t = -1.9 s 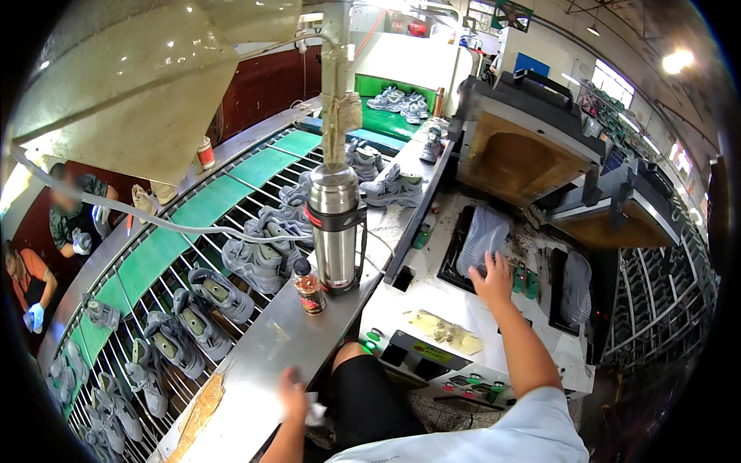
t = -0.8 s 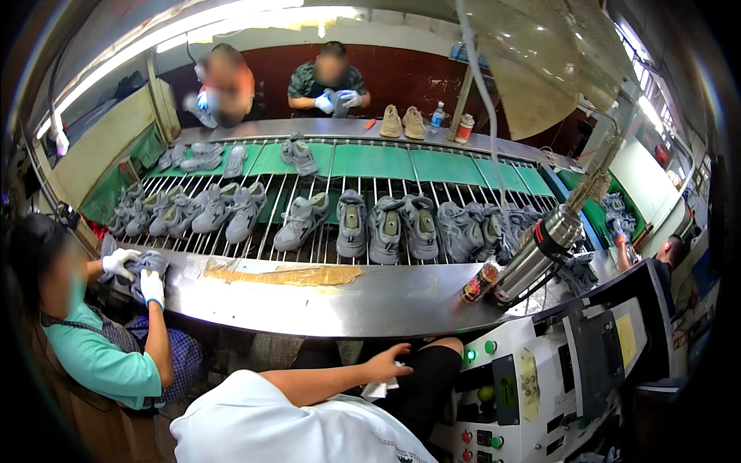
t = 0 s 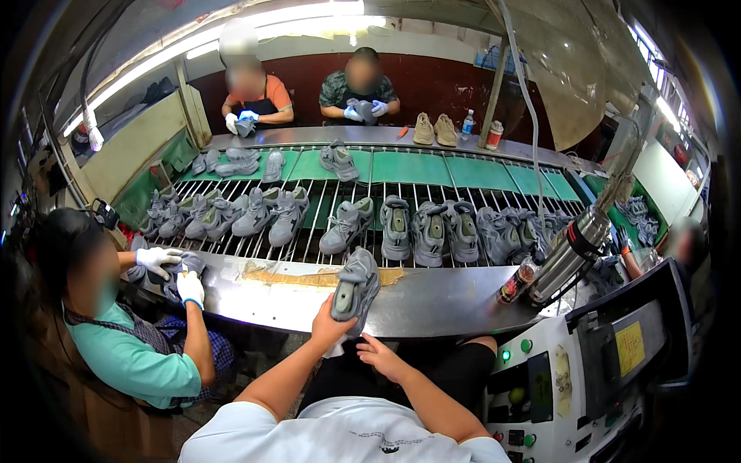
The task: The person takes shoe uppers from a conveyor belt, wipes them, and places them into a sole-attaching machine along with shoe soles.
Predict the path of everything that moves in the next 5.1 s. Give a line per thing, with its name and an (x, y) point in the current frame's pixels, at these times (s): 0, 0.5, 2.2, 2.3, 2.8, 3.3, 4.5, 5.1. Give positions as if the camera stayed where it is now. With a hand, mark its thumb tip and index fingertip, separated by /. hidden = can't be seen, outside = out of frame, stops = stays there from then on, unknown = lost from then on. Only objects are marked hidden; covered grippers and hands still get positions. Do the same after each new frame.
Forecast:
white tissue: (337, 347) (324, 264) hidden (428, 425) (444, 422) (449, 423) (432, 390) (388, 325)
gray sneaker: (354, 289) (365, 281) (365, 281) (365, 281) (365, 281) (365, 281) (365, 281) (376, 270)
gray sneaker: (346, 225) (346, 225) (476, 346) (526, 391) hidden hidden hidden hidden
left hand: (356, 320)/(335, 294) (318, 223)/(328, 235) (417, 377)/(435, 356) (466, 419)/(478, 398) (469, 419)/(472, 416) (475, 420)/(475, 417) (449, 363)/(450, 367) (384, 291)/(360, 271)
right hand: (362, 357)/(362, 337) (437, 336)/(437, 332) (490, 389)/(488, 357) (529, 429)/(527, 397) unknown

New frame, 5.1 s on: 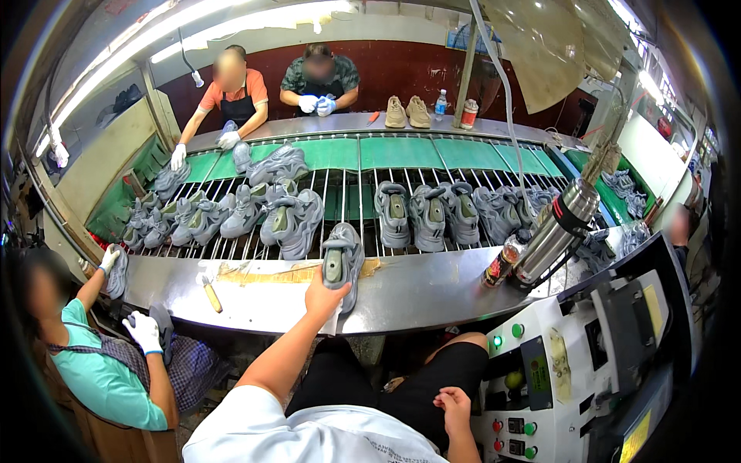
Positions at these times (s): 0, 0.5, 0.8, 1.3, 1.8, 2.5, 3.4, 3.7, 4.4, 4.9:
white tissue: (358, 322) (324, 274) (285, 273) (265, 290) (317, 359) (371, 384) (316, 269) (315, 292) (328, 319) (474, 375)
gray sneaker: (342, 264) (364, 221) stops
gray sneaker: hidden hidden hidden (623, 326) (614, 348) (523, 309) (327, 207) (338, 216) stops
gray sneaker: (296, 223) (296, 223) (294, 224) (284, 243) (349, 302) (359, 281) (366, 282) (433, 320) (637, 311) (655, 319)
left hand: (350, 286)/(324, 267) (334, 246)/(317, 230) (291, 237)/(284, 241) (259, 249)/(275, 250) (315, 306)/(332, 317) (418, 364)/(420, 330) (331, 240)/(316, 231) (310, 259)/(309, 264) (324, 299)/(324, 304) (490, 353)/(497, 339)
right hand: (443, 394)/(442, 392) (461, 384)/(460, 383) (459, 384)/(458, 384) (540, 371)/(550, 365) (629, 326)/(641, 325) (532, 344)/(542, 318) (371, 297)/(394, 287) (439, 335)/(439, 314) (635, 310)/(645, 318) (566, 408)/(578, 405)

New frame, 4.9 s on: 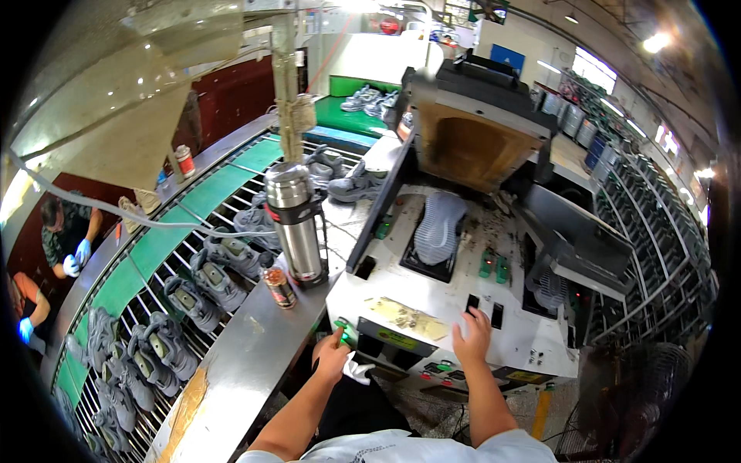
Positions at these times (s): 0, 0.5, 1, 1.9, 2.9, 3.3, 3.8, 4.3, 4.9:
white tissue: (357, 370) (289, 431) (303, 432) (249, 446) (129, 350) (97, 387) outside (316, 443) (362, 416)
gray sneaker: (549, 286) (557, 286) (574, 292) (203, 395) (213, 397) stops
gray sneaker: (101, 338) (101, 338) (101, 338) (101, 338) (104, 331) (73, 374) (286, 452) (533, 348) (552, 269)
gray sneaker: hidden hidden hidden hidden hidden (133, 288) (185, 251) stops
left hand: (348, 348)/(343, 330) (281, 411)/(284, 409) (295, 407)/(297, 405) (236, 419)/(208, 415) (111, 332)/(118, 336) (73, 358)/(86, 365) (259, 444)/(261, 453) (414, 406)/(394, 407) (378, 395)/(371, 395)
right hand: (456, 327)/(465, 315) (555, 269)/(572, 253) (568, 299)/(578, 296) (264, 419)/(249, 405) (255, 378)/(256, 379) (248, 365)/(249, 368) (327, 417)/(292, 442) (545, 366)/(554, 330) (547, 262)/(563, 253)

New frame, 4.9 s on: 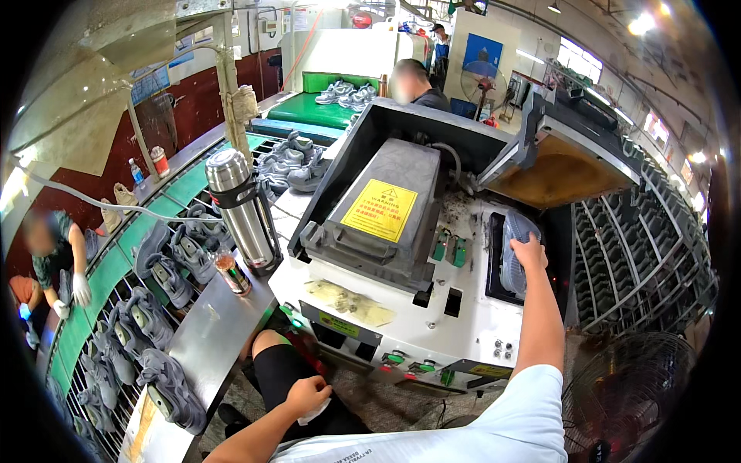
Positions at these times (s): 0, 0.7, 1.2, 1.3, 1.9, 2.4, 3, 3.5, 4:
white tissue: (315, 411) (398, 403) (264, 414) (252, 422) hidden hidden hidden hidden hidden
gray sneaker: (171, 390) (171, 390) (171, 390) (171, 390) (173, 383) (125, 371) (129, 342) stops
gray sneaker: (150, 247) (150, 247) (150, 247) (150, 247) (150, 247) (150, 247) (150, 247) (169, 228) (154, 237)
gray sneaker: (91, 402) (91, 402) (91, 402) (91, 402) (91, 402) (91, 402) (117, 328) (120, 380) (120, 380)
left hand: (331, 389)/(324, 390) (426, 378)/(424, 384) (238, 388)/(250, 394) (213, 403)/(224, 406) (180, 400)/(166, 395) (121, 382)/(121, 381) (115, 317)/(105, 311) (168, 247)/(158, 244) (160, 240)/(156, 251)
right hand: (514, 244)/(534, 234) (507, 393)/(502, 401) (271, 407)/(269, 405) (255, 410)/(253, 412) unknown

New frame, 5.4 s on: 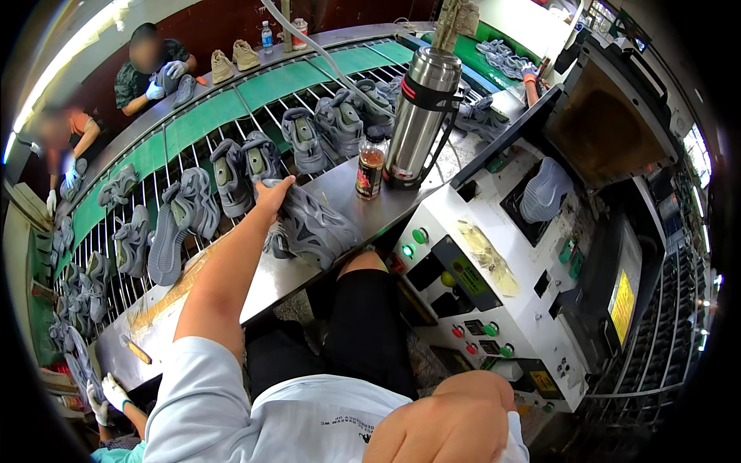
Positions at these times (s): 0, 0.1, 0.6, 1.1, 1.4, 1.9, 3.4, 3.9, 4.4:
white tissue: hidden hidden (438, 354) (369, 333) (364, 353) (374, 367) (274, 320) (305, 316) (257, 324)
gray sneaker: (545, 190) (545, 190) (545, 190) (545, 190) (545, 190) (545, 190) (565, 203) (325, 232) (218, 264)
left hand: (294, 177)/(258, 180) (305, 177)/(269, 177) (309, 300)/(380, 279) (351, 332)/(342, 325) (341, 332)/(355, 321) (337, 344)/(365, 329) (262, 308)/(265, 307) (303, 302)/(300, 289) (245, 312)/(241, 319)
right hand: outside outside (447, 310)/(433, 299) (409, 312)/(381, 286) (386, 355)/(384, 302) (405, 364)/(409, 301) (556, 201)/(586, 211) (359, 271)/(343, 245) (333, 220)/(348, 195)

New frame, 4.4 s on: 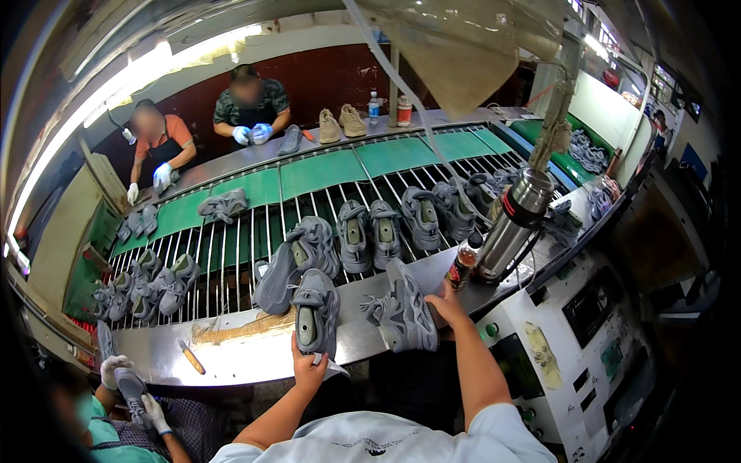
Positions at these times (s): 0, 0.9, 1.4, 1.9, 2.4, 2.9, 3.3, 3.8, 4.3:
white tissue: (333, 369) (404, 380) (432, 379) (481, 362) (427, 376) (386, 392) hidden hidden hidden
gray sneaker: hidden (637, 390) (637, 390) (637, 390) (632, 392) (551, 393) (356, 338) (244, 353) (238, 277)
gray sneaker: (402, 308) (588, 323) (600, 305) (594, 309) (594, 309) hidden hidden hidden hidden
gray sneaker: (276, 278) (276, 278) (276, 278) (276, 278) (276, 278) (276, 278) (276, 278) (312, 272) (308, 271)
left hand: (327, 358)/(320, 362) (406, 372)/(402, 371) (438, 372)/(439, 345) (478, 360)/(479, 336) (420, 367)/(433, 353) (408, 386)/(409, 369) (338, 402)/(322, 358) (269, 391)/(238, 372) (261, 304)/(235, 294)
right hand: (425, 300)/(441, 281) (602, 326)/(617, 320) (606, 291)/(623, 294) (595, 359)/(612, 353) (639, 388)/(650, 390) (626, 400)/(639, 390) (392, 360)/(376, 340) (314, 250)/(327, 251) (309, 251)/(323, 250)

